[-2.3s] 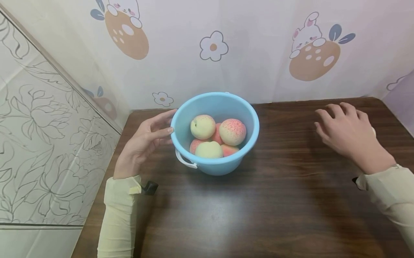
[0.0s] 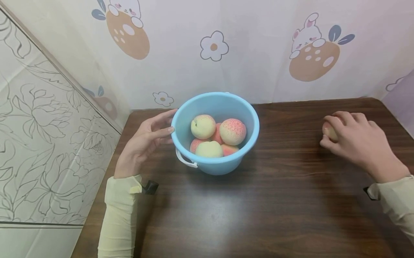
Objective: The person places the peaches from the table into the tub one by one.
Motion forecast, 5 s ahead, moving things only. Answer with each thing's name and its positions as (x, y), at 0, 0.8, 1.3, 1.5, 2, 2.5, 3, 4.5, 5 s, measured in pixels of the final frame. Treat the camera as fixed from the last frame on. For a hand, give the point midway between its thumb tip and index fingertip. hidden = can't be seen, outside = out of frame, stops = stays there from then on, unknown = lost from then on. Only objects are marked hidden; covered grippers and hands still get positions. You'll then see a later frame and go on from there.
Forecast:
pink and yellow peach: (332, 130) (304, 135) (288, 137) (278, 134) (249, 126) (230, 120) (216, 123) (218, 127) (218, 127)
light blue plastic tub: (215, 134) (215, 134) (215, 134) (215, 134) (215, 134) (215, 134) (215, 134) (215, 133) (223, 131)
left hand: (182, 121) (182, 121) (182, 121) (182, 121) (182, 121) (182, 121) (182, 120) (182, 120) (190, 118)
right hand: (334, 128) (303, 136) (287, 138) (276, 136) (248, 130) (229, 124) (215, 126) (257, 110) (267, 108)

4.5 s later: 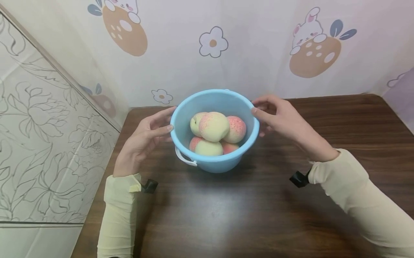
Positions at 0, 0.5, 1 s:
light blue plastic tub: (215, 131) (223, 129) (240, 123)
left hand: (181, 118) (189, 116) (206, 109)
right hand: (258, 107) (268, 106) (285, 98)

